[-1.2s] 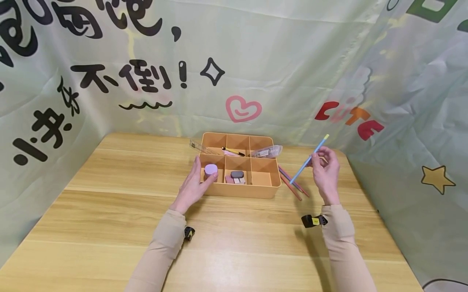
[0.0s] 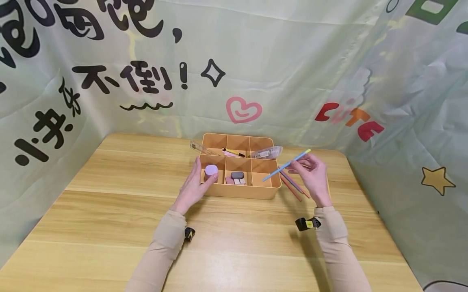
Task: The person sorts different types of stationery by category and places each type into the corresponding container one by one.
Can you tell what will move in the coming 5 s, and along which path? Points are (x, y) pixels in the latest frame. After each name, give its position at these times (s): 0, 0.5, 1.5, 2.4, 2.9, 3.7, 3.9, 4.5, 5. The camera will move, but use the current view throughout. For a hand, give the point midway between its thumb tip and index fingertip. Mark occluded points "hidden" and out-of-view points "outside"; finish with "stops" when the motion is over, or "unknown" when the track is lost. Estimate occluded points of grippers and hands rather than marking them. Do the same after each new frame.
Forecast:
blue pencil with yellow cap: (287, 165) (280, 171) (276, 174) stops
right hand: (297, 161) (292, 165) (290, 172) (301, 176) (325, 172) (329, 173) (329, 175) (332, 179) (333, 179)

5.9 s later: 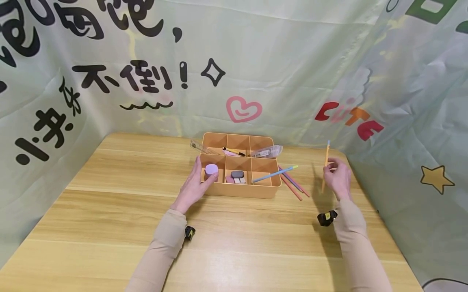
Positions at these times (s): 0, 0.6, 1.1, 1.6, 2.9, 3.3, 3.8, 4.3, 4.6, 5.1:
orange pencil with blue cap: (325, 166) (325, 162) (325, 160) (322, 159) (301, 168) (294, 171) (288, 175) (283, 176) (282, 177) (278, 179)
right hand: (332, 164) (331, 161) (330, 160) (325, 160) (304, 169) (300, 171) (297, 173) (292, 176) (289, 177) (297, 183)

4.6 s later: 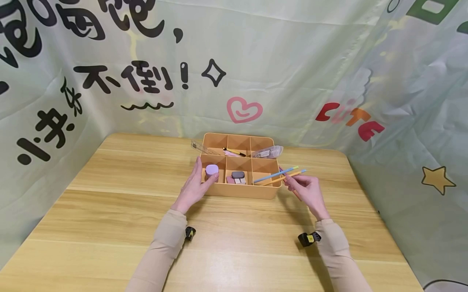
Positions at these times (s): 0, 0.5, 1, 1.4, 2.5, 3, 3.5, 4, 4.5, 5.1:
red pencil with yellow cap: (296, 183) (296, 183) (296, 183) (297, 183) (298, 180) (299, 180) (302, 176) (305, 174) (314, 175) (320, 172)
right hand: (290, 178) (298, 183) (306, 186) (306, 188) (306, 193) (308, 192) (311, 189) (314, 187) (317, 185) (320, 177)

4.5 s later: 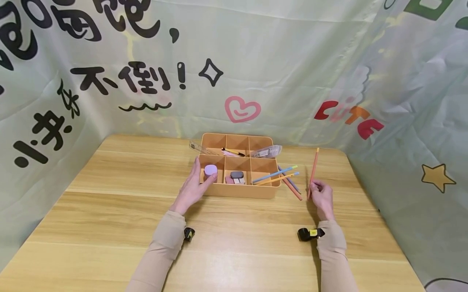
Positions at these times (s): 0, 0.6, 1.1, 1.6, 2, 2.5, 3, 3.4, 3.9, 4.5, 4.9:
red pencil with yellow cap: (313, 174) (318, 171) (327, 173) (328, 171) (326, 168) (319, 165) (303, 169) (293, 174) (287, 174) (284, 178) (283, 180)
right hand: (317, 184) (319, 176) (321, 176) (324, 174) (327, 168) (322, 164) (307, 168) (298, 172) (293, 175) stops

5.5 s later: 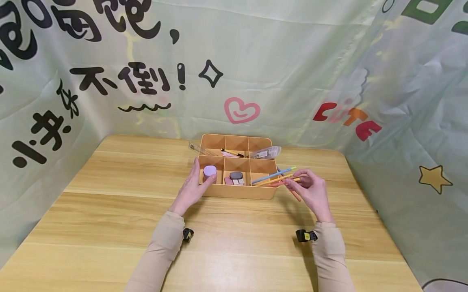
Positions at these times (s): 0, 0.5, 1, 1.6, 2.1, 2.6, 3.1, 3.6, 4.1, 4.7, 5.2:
red pencil with yellow cap: (291, 190) (291, 190) (291, 190) (291, 190) (290, 188) (289, 190) (293, 199) (295, 202) (296, 203) (298, 199) (297, 185)
right hand: (295, 180) (312, 176) (304, 184) (298, 191) (299, 192) (301, 200) (307, 215) (293, 198) (295, 196) (297, 193) (302, 181)

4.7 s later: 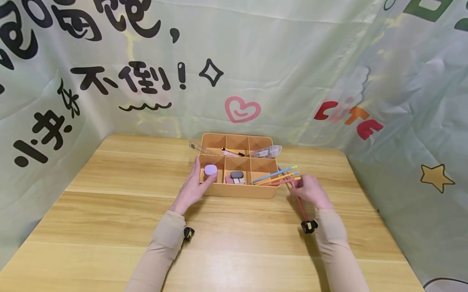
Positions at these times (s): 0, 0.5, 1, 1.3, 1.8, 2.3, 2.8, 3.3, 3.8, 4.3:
red pencil with yellow cap: (298, 198) (298, 184) (304, 173) (305, 172) (318, 161) (312, 149) (288, 159) (283, 165) (275, 171) (275, 171)
right hand: (298, 192) (303, 180) (310, 170) (312, 169) (325, 159) (319, 147) (296, 156) (292, 159) (299, 159) (300, 170)

